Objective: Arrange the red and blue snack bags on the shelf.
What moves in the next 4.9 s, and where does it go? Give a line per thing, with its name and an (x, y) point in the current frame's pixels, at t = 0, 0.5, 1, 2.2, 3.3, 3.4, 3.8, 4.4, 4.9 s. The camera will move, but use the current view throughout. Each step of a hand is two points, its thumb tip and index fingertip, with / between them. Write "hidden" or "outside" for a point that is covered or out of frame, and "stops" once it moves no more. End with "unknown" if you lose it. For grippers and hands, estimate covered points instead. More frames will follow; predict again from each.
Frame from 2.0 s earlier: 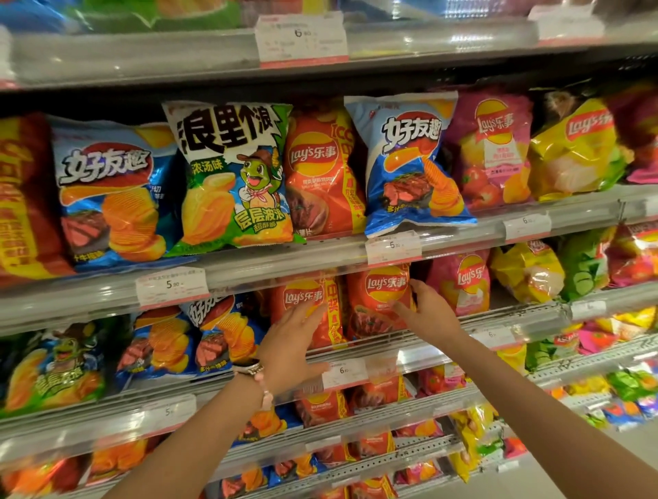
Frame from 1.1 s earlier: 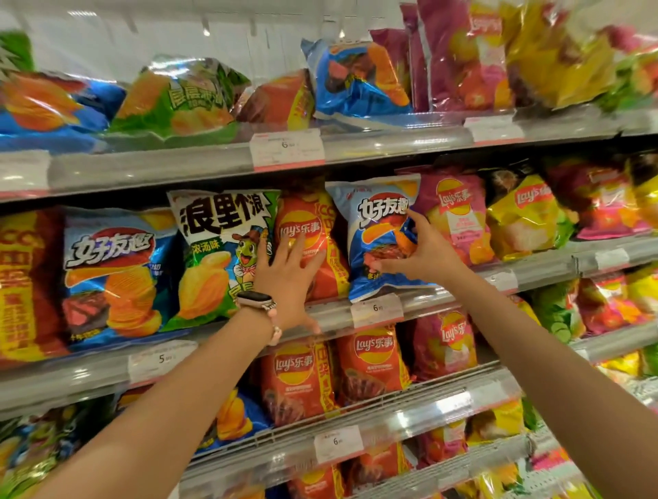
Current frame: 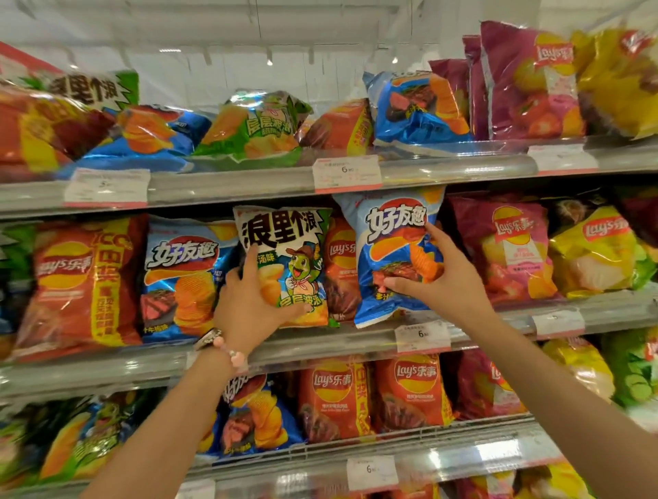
blue steak-flavor chip bag: (396, 252) (388, 255) (282, 258) (163, 273) stops
green and white cartoon chip bag: (285, 264) (264, 259) (156, 277) (127, 297) (186, 285) (180, 285) (104, 281) (143, 278) (88, 286)
red Lay's chip bag: (82, 286) (82, 286) (82, 286) (82, 286) (60, 289) (37, 289) outside outside (27, 320)
left hand: (311, 306)/(254, 242) (285, 296)/(225, 225) (172, 330)/(99, 245) (61, 380)/(20, 273) outside outside outside outside (7, 422)/outside
right hand: (387, 280)/(423, 219) (373, 288)/(417, 228) (261, 282)/(317, 224) (97, 326)/(171, 258) (135, 307)/(193, 242) (125, 307)/(183, 243) (36, 298)/(100, 256) (66, 302)/(126, 268) outside/(95, 267)

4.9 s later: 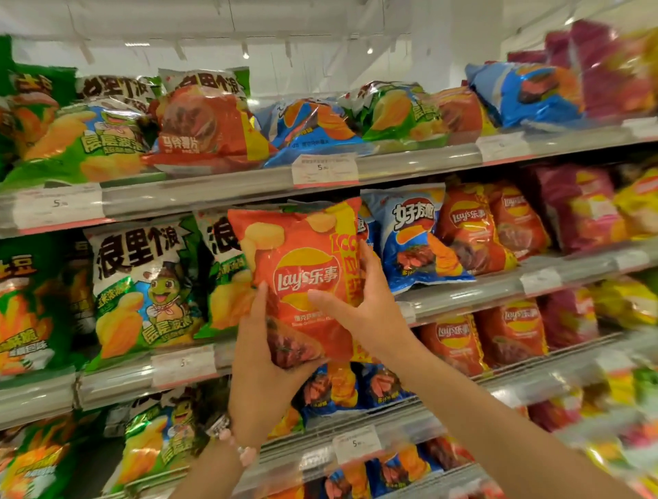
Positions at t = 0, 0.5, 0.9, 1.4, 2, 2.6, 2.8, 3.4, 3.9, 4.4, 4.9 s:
red Lay's chip bag: (305, 283) (459, 243) (553, 225) (533, 212) (529, 217) (530, 214) (527, 215) (533, 213) stops
blue steak-flavor chip bag: (527, 95) (527, 95) (527, 95) (527, 95) (527, 95) (527, 95) (527, 95) (527, 95) (520, 94) (524, 94) (541, 77)
green and white cartoon chip bag: (399, 115) (399, 115) (399, 115) (399, 115) (399, 115) (399, 115) (399, 115) (399, 115) (399, 115) (399, 115) (412, 110)
left hand: (332, 360)/(264, 282) (486, 307)/(443, 235) (552, 300)/(501, 228) (506, 294)/(485, 231) (504, 294)/(482, 234) (502, 295)/(471, 237) (503, 294)/(472, 236) (552, 218)/(539, 178) (527, 163)/(501, 108) (533, 134)/(496, 116) (443, 124)/(388, 94)
right hand: (304, 291)/(352, 235) (447, 274)/(507, 197) (568, 233)/(589, 186) (542, 215)/(567, 177) (542, 221)/(553, 188) (531, 244)/(548, 190) (531, 252)/(543, 196) (581, 191)/(577, 174) (527, 115)/(549, 54) (527, 115)/(542, 73) (543, 97)/(565, 54)

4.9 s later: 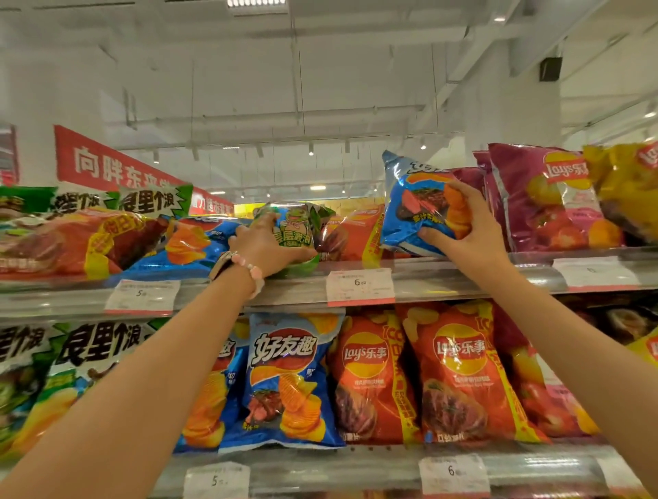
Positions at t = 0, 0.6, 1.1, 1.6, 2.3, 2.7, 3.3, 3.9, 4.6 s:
blue steak-flavor chip bag: (425, 206) (355, 198) (273, 231) (292, 236) stops
green and white cartoon chip bag: (291, 231) (234, 161) (157, 189) (141, 182) (192, 197) (214, 186) (160, 203) (173, 227) (136, 234)
red Lay's chip bag: (77, 245) (77, 245) (77, 245) (77, 245) (93, 240) (95, 226) outside (5, 209) (246, 185)
left hand: (314, 249)/(272, 215) (258, 191)/(216, 151) (153, 220)/(123, 165) (112, 231)/(32, 164) (64, 270)/(60, 221) (59, 254)/(39, 212) outside outside (239, 247)/(204, 185)
right hand: (420, 229)/(444, 184) (336, 221)/(363, 168) (248, 251)/(265, 208) (91, 206)/(169, 172) (114, 217)/(170, 185) (124, 208)/(184, 179) (65, 212)/(124, 190) (78, 201)/(128, 202) (211, 209)/(282, 159)

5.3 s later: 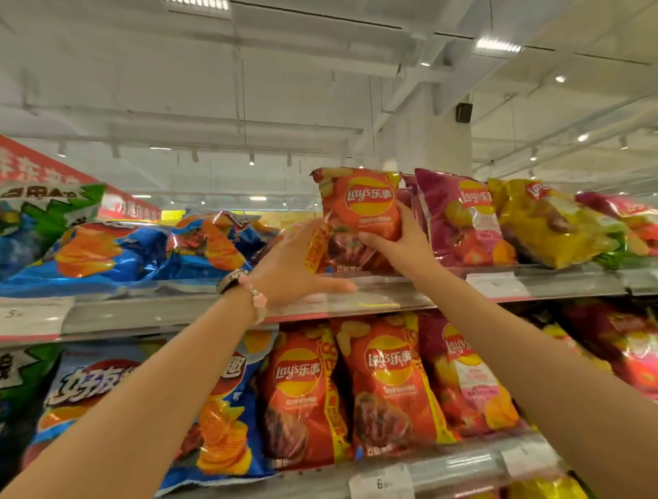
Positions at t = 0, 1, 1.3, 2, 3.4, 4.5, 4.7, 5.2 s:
red Lay's chip bag: (360, 219) (362, 229) (390, 231) stops
yellow Lay's chip bag: (548, 221) (548, 221) (548, 221) (553, 226) (626, 189) (555, 174) (551, 165) (570, 175)
pink Lay's chip bag: (622, 214) (622, 214) (622, 214) (622, 214) (642, 224) (623, 177) (582, 187) (554, 209)
left hand: (360, 286)/(326, 216) (360, 246)/(340, 228) (414, 222)/(395, 201) (582, 218)/(517, 218) outside/(584, 175) (583, 175)/(540, 164) (587, 167)/(527, 158) (606, 182)/(538, 167)
right hand: (357, 236)/(388, 199) (381, 228)/(390, 223) (461, 218)/(465, 190) (577, 214)/(571, 203) (657, 238)/(657, 207) (624, 207)/(632, 159) (578, 216)/(586, 172) (543, 237)/(545, 212)

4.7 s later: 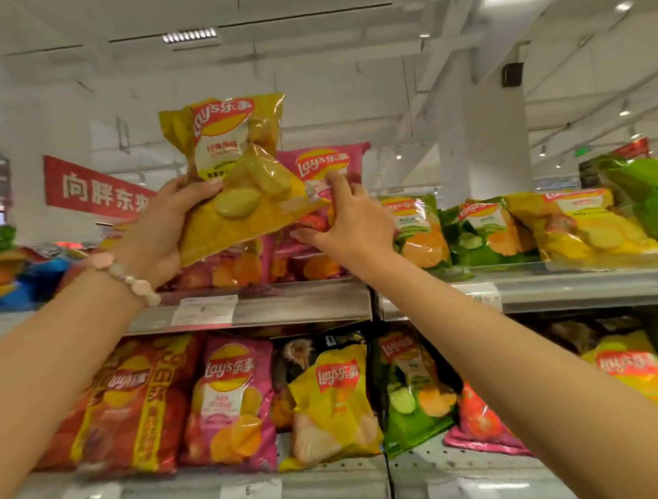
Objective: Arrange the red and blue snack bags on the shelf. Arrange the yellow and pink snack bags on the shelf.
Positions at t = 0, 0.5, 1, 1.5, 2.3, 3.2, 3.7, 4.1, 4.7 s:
yellow Lay's chip bag: (236, 177) (252, 187) (244, 194) (289, 203) (596, 204) (607, 193) (560, 171) (478, 189) (458, 201)
pink Lay's chip bag: (324, 190) (322, 217) (322, 231) (330, 232) stops
green cucumber Lay's chip bag: (632, 190) (632, 190) (632, 190) (632, 190) (632, 190) (637, 201) (635, 133) (472, 200) (469, 214)
left hand: (222, 181)/(220, 172) (241, 196)/(230, 181) (227, 200)/(221, 184) (276, 212)/(270, 193) outside/(605, 220) outside/(588, 201) (623, 217)/(556, 183) (550, 238)/(475, 205) (524, 258)/(437, 216)
right hand: (290, 229)/(330, 172) (277, 254)/(325, 219) (294, 265)/(327, 252) (369, 228)/(359, 203) (633, 219)/(637, 198) outside outside (529, 194)/(544, 172) (494, 223)/(510, 205)

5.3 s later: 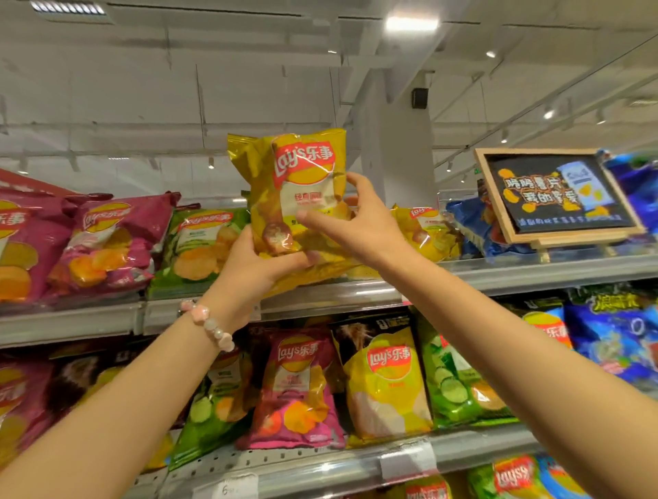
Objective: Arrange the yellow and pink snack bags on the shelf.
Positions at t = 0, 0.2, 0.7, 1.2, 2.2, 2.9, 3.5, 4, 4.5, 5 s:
yellow Lay's chip bag: (298, 206) (339, 203) (454, 185) (436, 227) (445, 229) stops
green cucumber Lay's chip bag: (463, 376) (463, 376) (463, 376) (463, 376) (463, 376) (465, 362) (460, 360) (455, 361) (434, 363) (426, 365)
left hand: (323, 259)/(290, 217) (360, 254)/(330, 213) (427, 307)/(391, 243) (432, 306)/(392, 258) (424, 364)/(411, 327) (432, 457)/(397, 372) (428, 459)/(396, 371) (424, 455)/(395, 372) (344, 412)/(302, 377) (326, 405)/(259, 377)
right hand: (295, 210)/(339, 171) (333, 217)/(369, 172) (452, 188)/(478, 156) (437, 227)/(448, 210) (483, 301)/(490, 271) (459, 382)/(493, 321) (469, 390)/(488, 331) (469, 398)/(483, 331) (442, 398)/(466, 329) (427, 404)/(459, 336)

